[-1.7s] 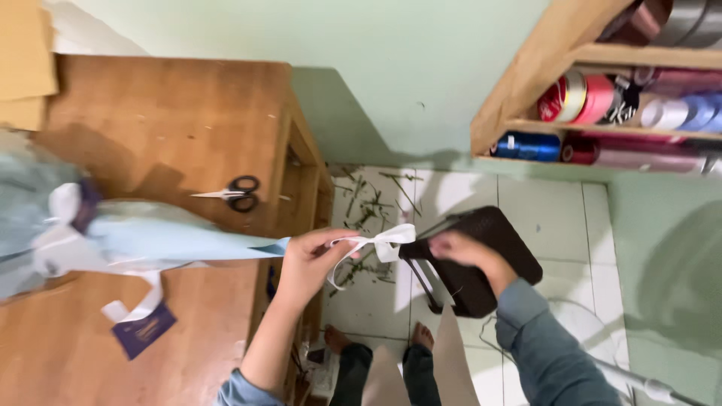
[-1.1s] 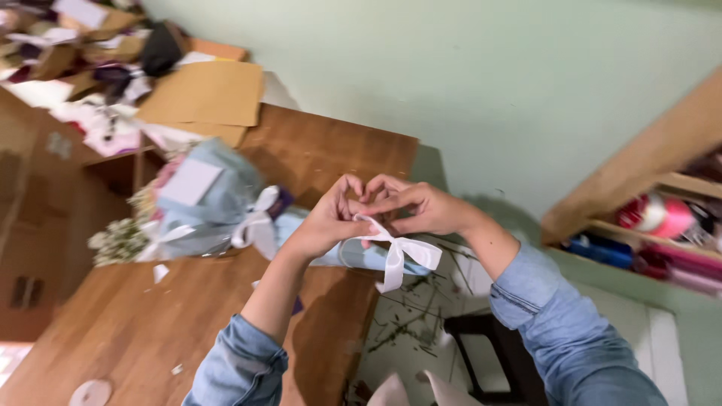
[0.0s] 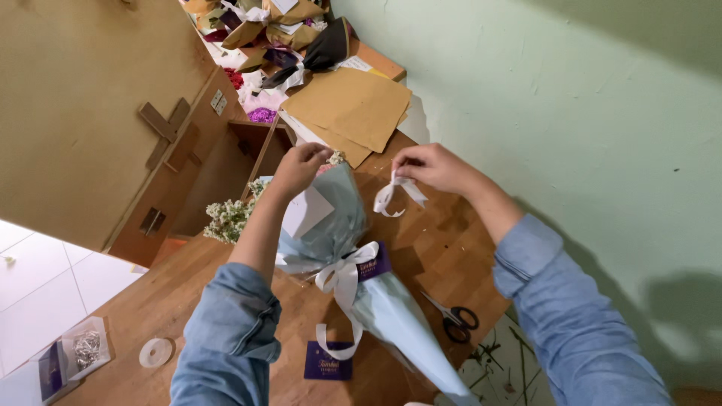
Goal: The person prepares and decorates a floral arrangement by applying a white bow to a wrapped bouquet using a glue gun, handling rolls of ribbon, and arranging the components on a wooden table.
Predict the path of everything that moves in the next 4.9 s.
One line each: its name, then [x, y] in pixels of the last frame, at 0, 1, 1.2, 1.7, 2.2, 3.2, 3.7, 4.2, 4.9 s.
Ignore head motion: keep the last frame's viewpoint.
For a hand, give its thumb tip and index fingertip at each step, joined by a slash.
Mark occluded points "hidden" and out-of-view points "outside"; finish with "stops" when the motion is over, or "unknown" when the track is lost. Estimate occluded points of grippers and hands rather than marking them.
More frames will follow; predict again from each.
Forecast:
small white ribbon bow: [397, 188] [368, 182] [369, 185] [366, 187] [365, 184] [356, 178] stops
black-handled scissors: [452, 318] [452, 318] [452, 318] [452, 318] [452, 318] [449, 315] [489, 270] [466, 267] [435, 353]
purple card with gold lettering: [328, 361] [328, 361] [328, 361] [328, 361] [328, 361] [328, 361] [328, 361] [329, 361] [289, 395]
left hand: [330, 153]/[333, 152] [362, 171]/[341, 158] [362, 175]/[339, 156] [360, 170]/[334, 146] [365, 169]/[330, 144] [363, 158]/[351, 133] [293, 318]/[296, 326] [336, 386]/[301, 358] outside/[256, 401]
right hand: [395, 171]/[394, 171] [362, 169]/[358, 172] [359, 170]/[355, 173] [360, 174]/[355, 176] [363, 163]/[361, 152] [453, 338]/[463, 302] [481, 288]/[505, 265] [456, 293]/[478, 274] outside/[434, 367]

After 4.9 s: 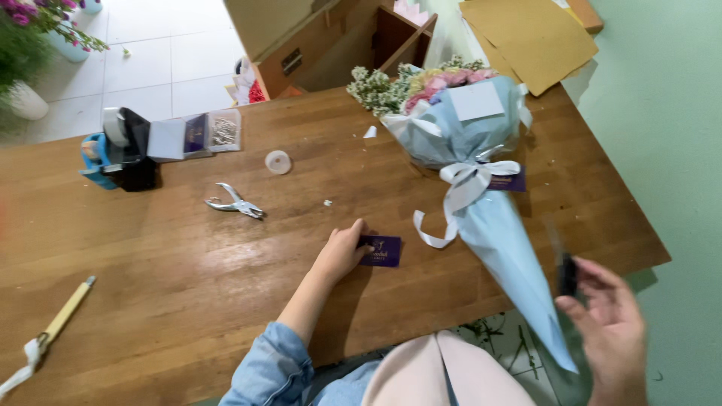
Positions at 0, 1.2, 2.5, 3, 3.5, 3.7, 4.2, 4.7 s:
black-handled scissors: [564, 266] [258, 147] [264, 139] stops
purple card with gold lettering: [379, 250] [239, 282] [253, 287] stops
metal hole punch pliers: [236, 204] [236, 204] [231, 197] [266, 123] [265, 126] [242, 125] [253, 128] [253, 128]
pink ribbon roll: hidden outside outside outside outside outside outside [64, 180]
left hand: [368, 249]/[364, 236] [189, 270]/[196, 257] [156, 251]/[138, 230] [155, 251]/[118, 232] [163, 251]/[142, 238] [138, 250]/[135, 238] outside [65, 211]/[65, 202]
right hand: [562, 304]/[583, 266] [235, 158]/[257, 148] [215, 207]/[224, 203] [242, 137]/[252, 128] [236, 141]/[249, 134] [200, 162]/[196, 140] [258, 232]/[256, 214] [235, 252]/[231, 242]

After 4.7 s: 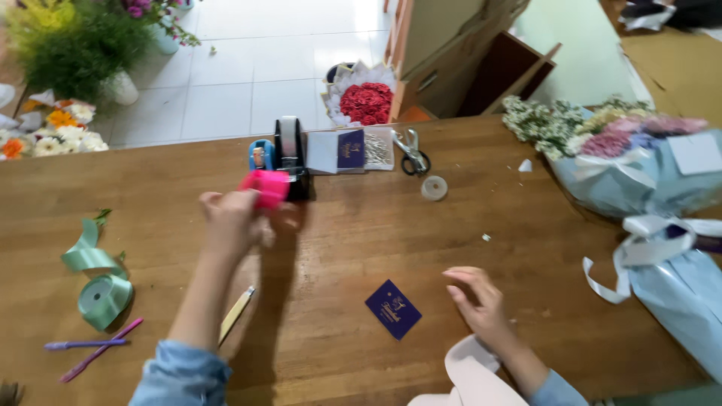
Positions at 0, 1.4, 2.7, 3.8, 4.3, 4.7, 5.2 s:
pink ribbon roll: [266, 188] [434, 294] [453, 297] [440, 296] [444, 291] [459, 301] [451, 262]
left hand: [257, 219]/[260, 211] [434, 316]/[430, 290] [460, 318]/[444, 300] [439, 287]/[436, 270] [437, 286]/[443, 266] [449, 300]/[444, 284] [440, 261]/[434, 239]
right hand: [452, 288]/[447, 277] [564, 214]/[564, 223] [457, 315]/[452, 288] [445, 291]/[444, 277] [451, 288]/[451, 277] [452, 282]/[453, 281] [455, 265]/[460, 247]

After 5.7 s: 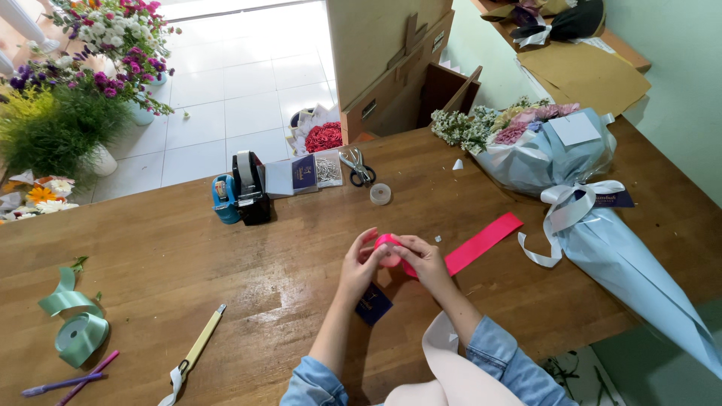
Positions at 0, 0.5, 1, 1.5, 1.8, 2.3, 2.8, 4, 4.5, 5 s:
pink ribbon roll: [388, 250] [391, 278] [387, 256] [396, 251] [401, 251] [401, 251] [396, 260] [394, 262] [388, 267] [396, 287]
left hand: [387, 247]/[375, 229] [384, 275]/[384, 262] [388, 265]/[377, 239] [401, 265]/[385, 251] [411, 267]/[396, 255] [409, 272]/[391, 249] [391, 263]/[395, 262] [394, 273]/[390, 249] [392, 270]/[389, 254] [391, 287]/[396, 273]
right hand: [392, 248]/[391, 236] [388, 268]/[384, 261] [393, 252]/[390, 241] [413, 245]/[405, 236] [417, 240]/[403, 249] [399, 254]/[407, 236] [387, 276]/[389, 246] [391, 278]/[396, 244] [394, 276]/[394, 240] [403, 305]/[394, 271]

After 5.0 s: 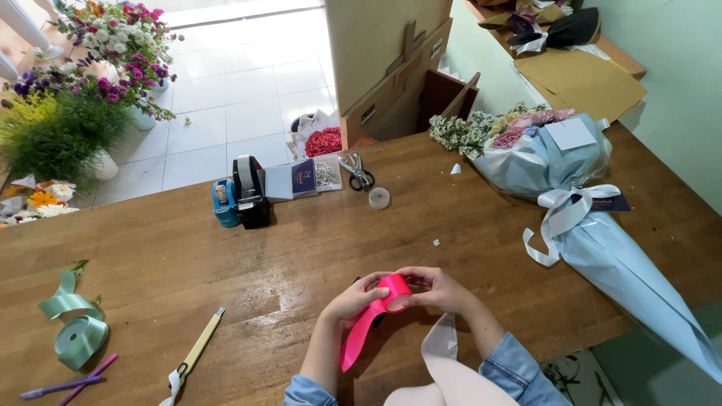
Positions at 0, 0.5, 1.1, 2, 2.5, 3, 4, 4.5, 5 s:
pink ribbon roll: [395, 291] [393, 296] [389, 275] [390, 258] stops
green ribbon roll: [80, 342] [80, 342] [80, 342] [80, 342] [80, 342] [80, 342] [81, 332] [242, 274] [380, 260]
left hand: [390, 290]/[395, 276] [395, 293]/[392, 305] [378, 276]/[389, 292] [367, 256]/[363, 254] [379, 254]/[377, 253] [380, 250]/[375, 239] [112, 325]/[50, 332] [264, 285]/[234, 259] [395, 290]/[371, 242]
right hand: [401, 308]/[393, 275] [402, 307]/[386, 283] [392, 292]/[393, 258] [391, 271]/[392, 239] [388, 276]/[385, 247] [385, 259]/[382, 249] [414, 247]/[414, 232] [403, 255]/[412, 232] [378, 271]/[381, 248]

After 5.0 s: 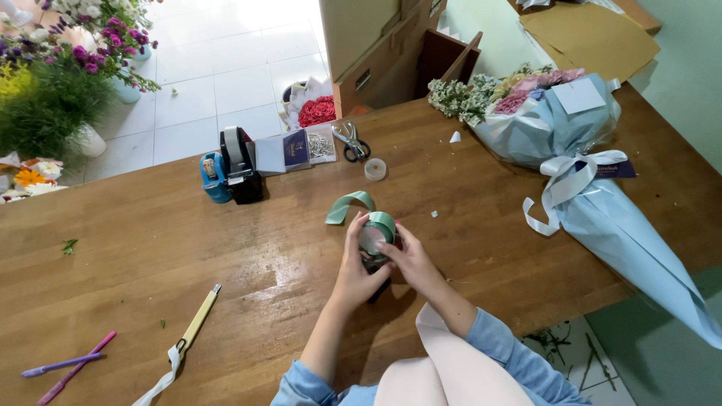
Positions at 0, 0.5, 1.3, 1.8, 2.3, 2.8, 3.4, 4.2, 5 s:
green ribbon roll: [377, 233] [316, 269] [286, 284] [378, 292] [325, 294] [313, 288] [374, 283] [378, 271] [393, 284]
left hand: [393, 264]/[367, 214] [330, 289]/[314, 233] [310, 293]/[285, 266] [390, 304]/[390, 281] [341, 307]/[340, 281] [338, 300]/[329, 278] [397, 282]/[390, 259] [371, 259]/[370, 237] [390, 291]/[385, 266]
right hand: [376, 244]/[378, 221] [465, 237]/[440, 220] [529, 213]/[554, 159] [412, 293]/[387, 261] [523, 223]/[510, 202] [476, 267]/[490, 199] [385, 290]/[378, 273] [392, 277]/[395, 259] [398, 284]/[392, 273]

